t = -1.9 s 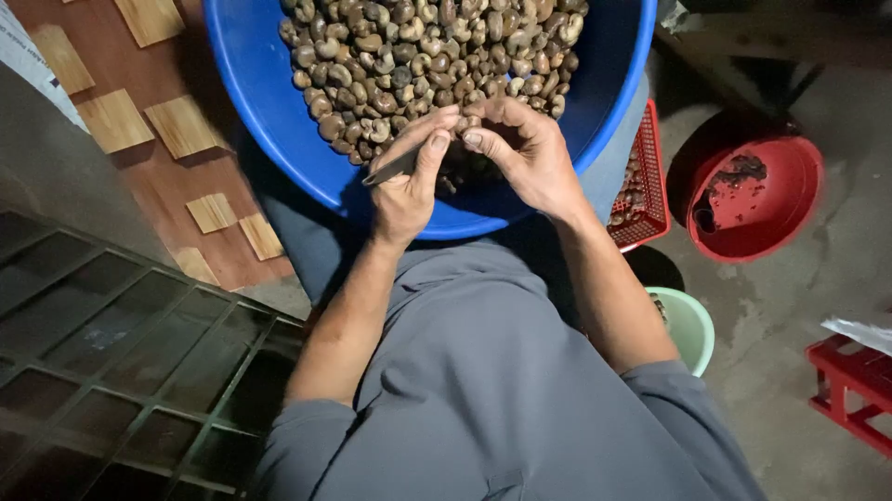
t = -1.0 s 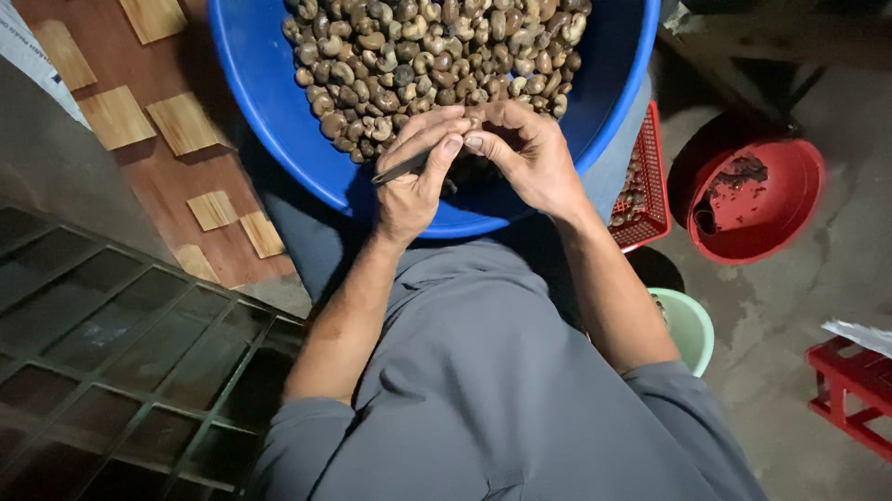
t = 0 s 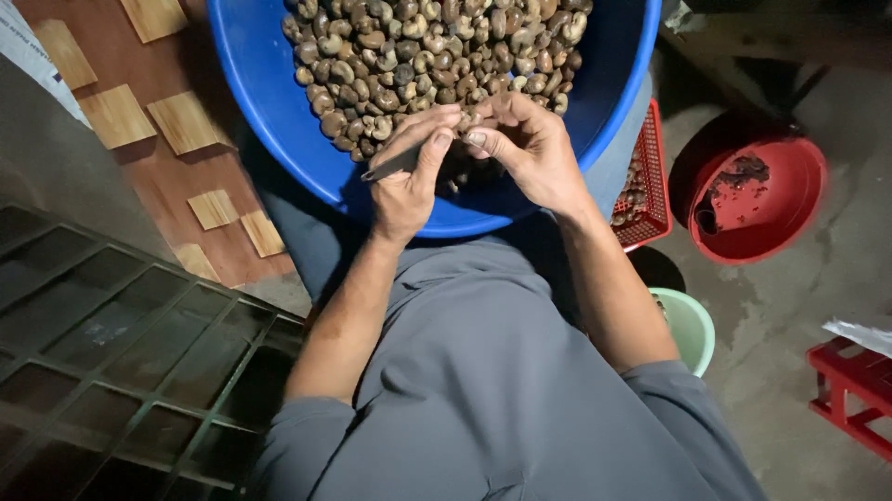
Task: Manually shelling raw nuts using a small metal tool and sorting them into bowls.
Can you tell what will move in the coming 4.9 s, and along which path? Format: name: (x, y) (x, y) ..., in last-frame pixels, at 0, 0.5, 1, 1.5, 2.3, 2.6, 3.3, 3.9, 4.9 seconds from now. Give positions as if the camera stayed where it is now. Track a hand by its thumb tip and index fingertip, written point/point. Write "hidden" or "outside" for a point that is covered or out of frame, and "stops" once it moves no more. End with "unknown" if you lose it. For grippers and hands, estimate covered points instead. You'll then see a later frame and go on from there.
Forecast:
left hand: (447, 136)/(454, 121) (451, 140)/(460, 124) (445, 137)/(451, 119) (448, 136)/(452, 119) (455, 145)/(465, 127) (444, 137)/(449, 118) (461, 140)/(470, 123) (469, 143)/(476, 130) (450, 136)/(459, 121)
right hand: (475, 137)/(476, 117) (473, 137)/(476, 120) (472, 139)/(475, 121) (478, 135)/(467, 113) (491, 122)/(470, 105) (489, 123)/(468, 111) (472, 138)/(467, 122) (471, 137)/(470, 127) (464, 140)/(469, 128)

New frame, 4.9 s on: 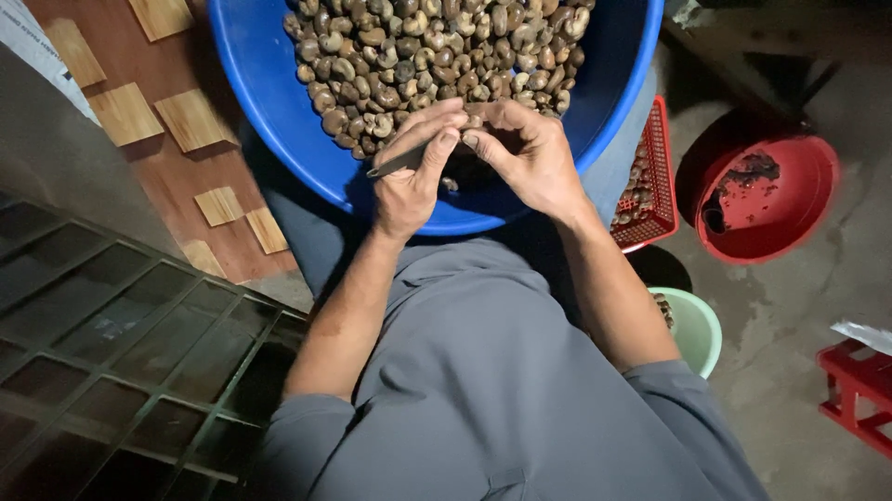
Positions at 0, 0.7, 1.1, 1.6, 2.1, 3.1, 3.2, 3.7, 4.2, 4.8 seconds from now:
right hand: (468, 136)/(473, 124) (480, 126)/(475, 100) (482, 134)/(475, 94) (479, 137)/(479, 103) (479, 137)/(474, 96) (477, 142)/(475, 101) (477, 142)/(474, 102) (476, 143)/(469, 107) (468, 147)/(480, 136) (477, 144)/(484, 115)

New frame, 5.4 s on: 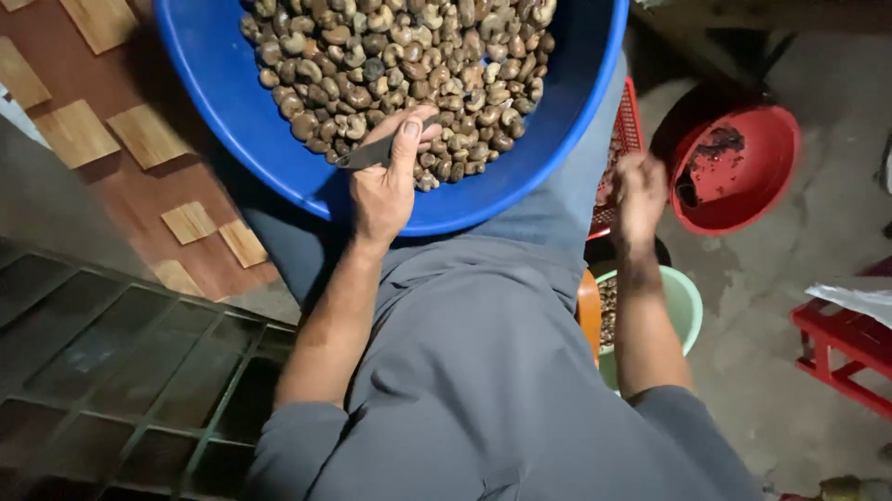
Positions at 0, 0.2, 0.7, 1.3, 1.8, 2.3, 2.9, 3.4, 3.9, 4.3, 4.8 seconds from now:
small metal blade: (376, 150) (371, 149) (368, 143) (366, 148) (350, 155) (363, 162) (363, 165) (375, 174) (363, 169) stops
left hand: (411, 123)/(431, 112) (414, 124)/(427, 107) (402, 119)/(413, 97) (400, 133)/(404, 112) (389, 133)/(396, 110) (412, 132)/(425, 111) (409, 134)/(420, 114) (423, 150)/(431, 127) (409, 136)/(423, 117) (409, 136)/(424, 117) (416, 135)/(427, 115)
right hand: (622, 158)/(628, 161) (591, 236)/(590, 241) (635, 273)/(636, 269) (491, 110)/(485, 72) (445, 117)/(450, 93) (433, 127)/(439, 94) (449, 112)/(440, 96) (458, 110)/(439, 84) (455, 122)/(435, 92) (451, 121)/(425, 94) (450, 119)/(420, 100)

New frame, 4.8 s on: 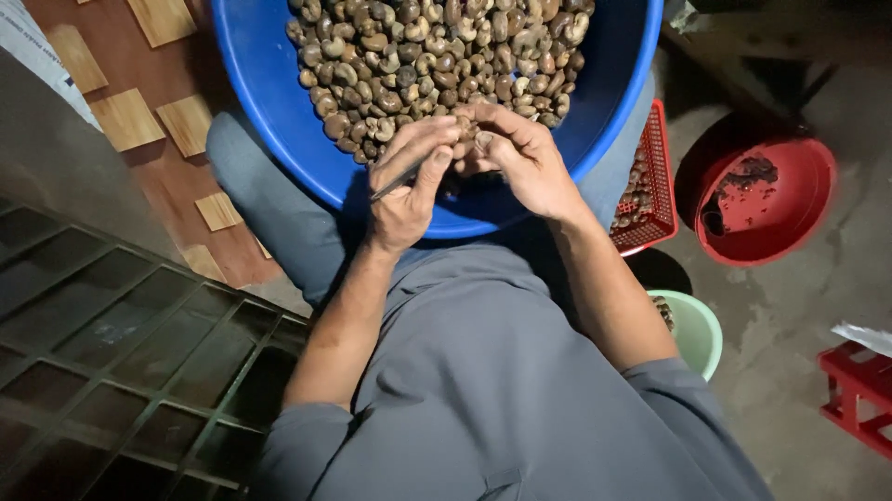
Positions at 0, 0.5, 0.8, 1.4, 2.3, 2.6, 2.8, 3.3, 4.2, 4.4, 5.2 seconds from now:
right hand: (481, 133)/(453, 114) (491, 128)/(461, 117) (494, 123)/(466, 114) (498, 120)/(472, 114) (494, 131)/(470, 125) (484, 131)/(469, 111) (477, 134)/(467, 111) (484, 128)/(475, 115) (482, 135)/(474, 136) (477, 135)/(470, 136) (451, 150)/(455, 128)

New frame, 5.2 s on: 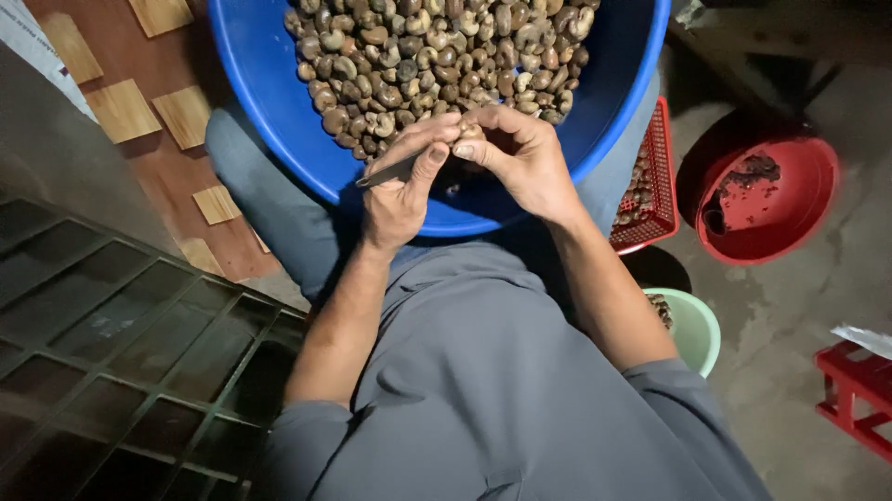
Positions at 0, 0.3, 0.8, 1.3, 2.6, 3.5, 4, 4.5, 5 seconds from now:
small metal blade: (393, 170) (395, 171) (393, 169) (389, 168) (389, 168) (393, 157) (397, 156) (394, 155) (388, 152)
left hand: (442, 143)/(456, 130) (445, 142)/(458, 128) (443, 139)/(456, 126) (437, 137)/(454, 126) (439, 140)/(453, 128) (437, 137)/(452, 124) (438, 138)/(450, 125) (433, 138)/(442, 120) (425, 136)/(436, 116)
right hand: (454, 147)/(459, 125) (465, 137)/(458, 116) (459, 139)/(465, 118) (465, 139)/(469, 124) (467, 141)/(467, 118) (643, 206)/(628, 215) (619, 252)/(646, 262) (633, 122)/(637, 99) (480, 113)/(470, 82)

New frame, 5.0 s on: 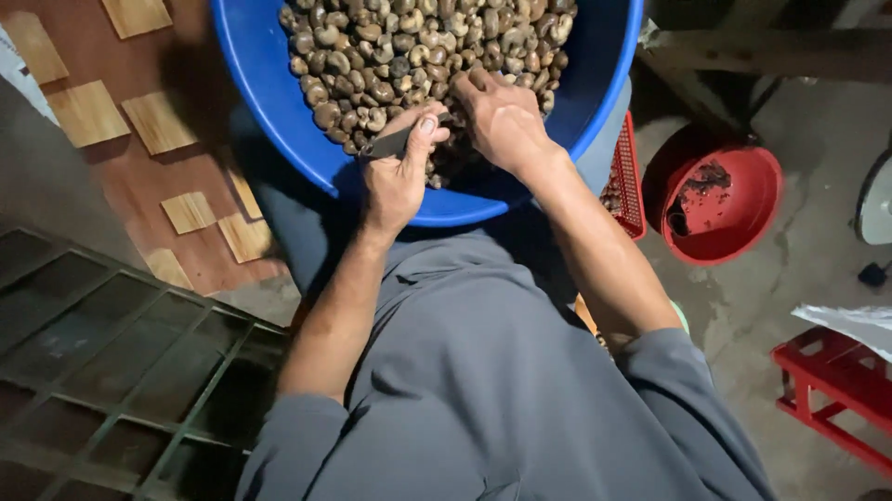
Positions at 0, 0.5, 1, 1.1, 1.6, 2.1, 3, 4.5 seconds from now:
small metal blade: (390, 143) (396, 159) (395, 157) (395, 157) (394, 157) (395, 159) (385, 159) (390, 165)
left hand: (428, 127)/(436, 109) (442, 136)/(453, 117) (445, 130)/(457, 115) (443, 127)/(455, 112) (443, 127)/(456, 114) (446, 134)/(460, 118) (429, 128)/(441, 110) (443, 142)/(450, 121)
right hand: (472, 113)/(464, 83) (467, 131)/(465, 108) (467, 131)/(469, 118) (469, 133)/(472, 123) (470, 129)/(470, 127) (461, 130)/(458, 113) (466, 126)/(459, 104) (470, 141)/(470, 120)

